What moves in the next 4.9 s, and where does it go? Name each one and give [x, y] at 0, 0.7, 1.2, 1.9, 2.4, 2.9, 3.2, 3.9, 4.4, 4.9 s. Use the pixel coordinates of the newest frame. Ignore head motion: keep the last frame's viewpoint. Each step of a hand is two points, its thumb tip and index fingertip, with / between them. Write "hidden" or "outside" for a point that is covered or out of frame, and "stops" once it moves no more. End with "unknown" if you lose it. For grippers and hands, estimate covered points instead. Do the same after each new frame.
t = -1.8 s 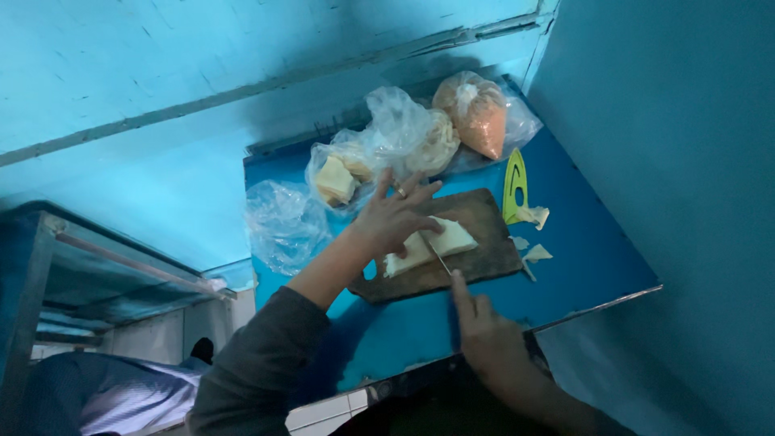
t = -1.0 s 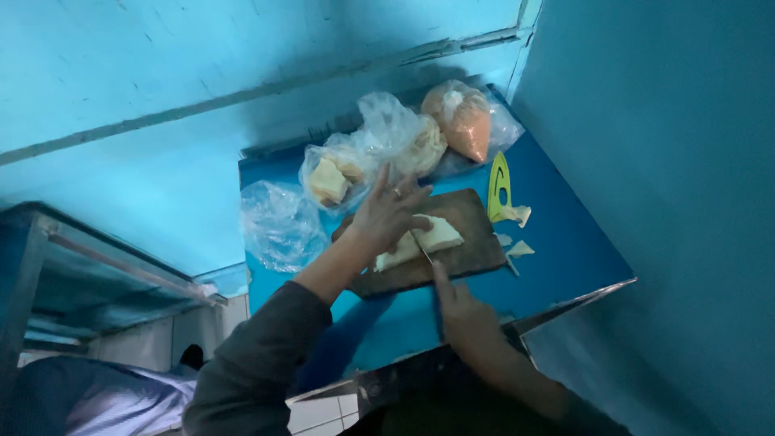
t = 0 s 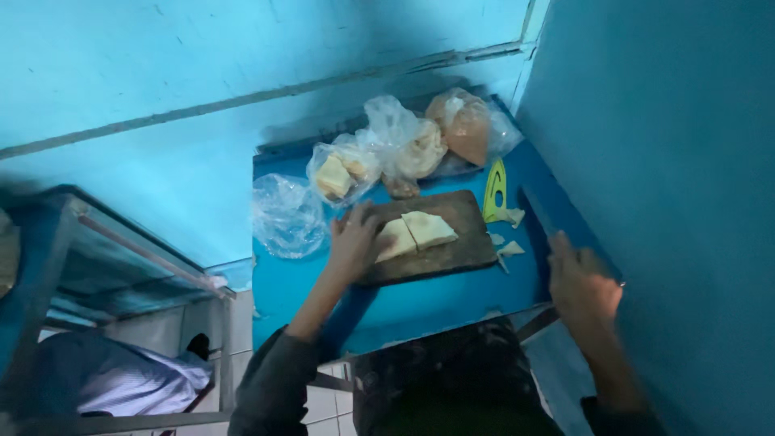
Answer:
kitchen knife with wooden handle: [551, 236] [538, 231] [538, 231] [547, 225] [437, 276] [506, 249] [551, 228] [540, 211] [530, 207] [530, 207]
pale folded pastry wedge: [395, 240] [387, 243] [383, 246] [380, 252] [380, 253] [360, 256] [417, 230] [415, 232] [362, 197] [344, 176]
pale folded pastry wedge: [429, 229] [422, 230] [425, 230] [424, 231] [424, 231] [424, 231] [424, 231] [427, 230] [372, 199] [352, 179]
left hand: [391, 240]/[385, 220] [393, 244]/[386, 224] [388, 244]/[385, 222] [380, 248]/[368, 236] [379, 249]/[368, 239] [360, 251]/[351, 234] [408, 222]/[412, 198] [406, 243]/[405, 214] [357, 198]/[353, 178] [354, 175]/[337, 152]
right hand: [551, 256]/[560, 231] [444, 233]/[435, 201] [429, 225]/[426, 191] [553, 242]/[563, 227] [452, 308]/[447, 271] [516, 272]/[507, 252] [562, 246]/[560, 229] [524, 242]/[537, 216] [496, 248]/[492, 219] [509, 263]/[505, 249]

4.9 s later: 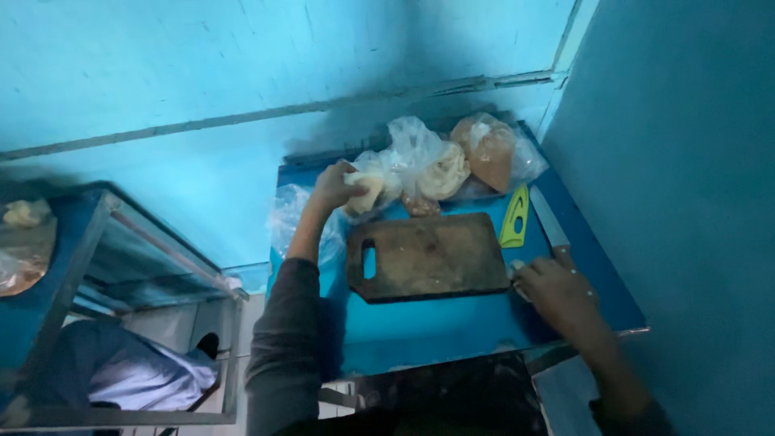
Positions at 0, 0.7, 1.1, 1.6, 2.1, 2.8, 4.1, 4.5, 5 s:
pale folded pastry wedge: [364, 190] [363, 191] [363, 191] [363, 191] [363, 191] [363, 191] [360, 187] [363, 187] [365, 168]
bunch of pale pastry scraps: [519, 276] [532, 258] [506, 240] [296, 255] [311, 205] hidden hidden hidden hidden
clear, nearly empty plastic bag: [291, 223] [291, 223] [304, 237] [304, 240] [300, 236] [301, 230] [300, 220] stops
left hand: [374, 189]/[360, 165] [297, 206]/[268, 189] [284, 221]/[268, 197] [294, 230]/[273, 196] [276, 226]/[277, 203] [283, 237]/[275, 195] [369, 212]/[348, 178] [361, 214]/[349, 179] [360, 220]/[363, 198]
right hand: [524, 291]/[521, 276] [530, 252]/[522, 244] [516, 229]/[503, 219] [298, 240]/[293, 237] [325, 196]/[320, 190] [318, 241]/[317, 238] [378, 195]/[379, 186] [375, 190]/[376, 184] [390, 162]/[385, 166]

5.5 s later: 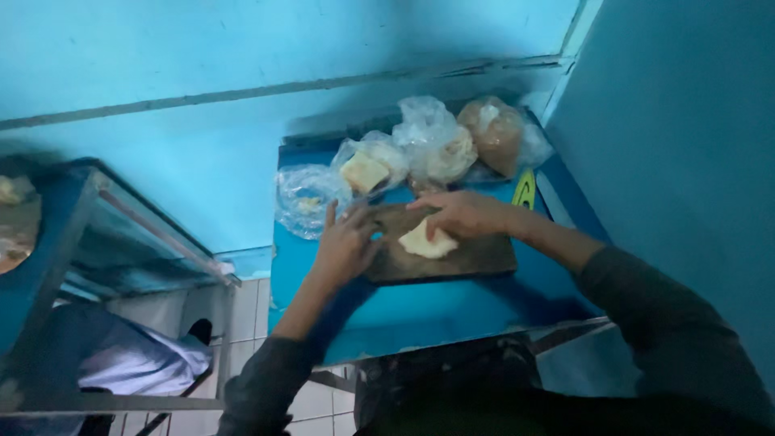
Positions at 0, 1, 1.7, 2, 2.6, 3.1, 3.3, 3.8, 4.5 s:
kitchen knife with wooden handle: [559, 218] [568, 234] [573, 251] [580, 248] [580, 248] [580, 248] [580, 248] hidden hidden
yellow-green plastic knife sheath: [524, 191] [524, 191] [519, 194] [493, 204] [396, 207] [268, 254] [315, 247] [393, 111] [424, 78]
pale folded pastry wedge: [427, 239] [402, 266] stops
wooden cutting board: [436, 242] [405, 267] stops
left hand: [381, 244]/[380, 231] [354, 313]/[343, 281] [511, 226]/[504, 190] [494, 213]/[483, 191] [390, 220]/[386, 196] [272, 267]/[273, 253] [309, 261]/[312, 249] [367, 298]/[323, 260] [357, 315]/[327, 295]
right hand: [437, 231]/[434, 237] [573, 274]/[583, 244] [543, 304]/[560, 267] [541, 296]/[556, 257] [510, 243]/[500, 231] [338, 197]/[334, 198] [324, 198]/[306, 188] [433, 117]/[425, 103] [442, 80]/[426, 62]

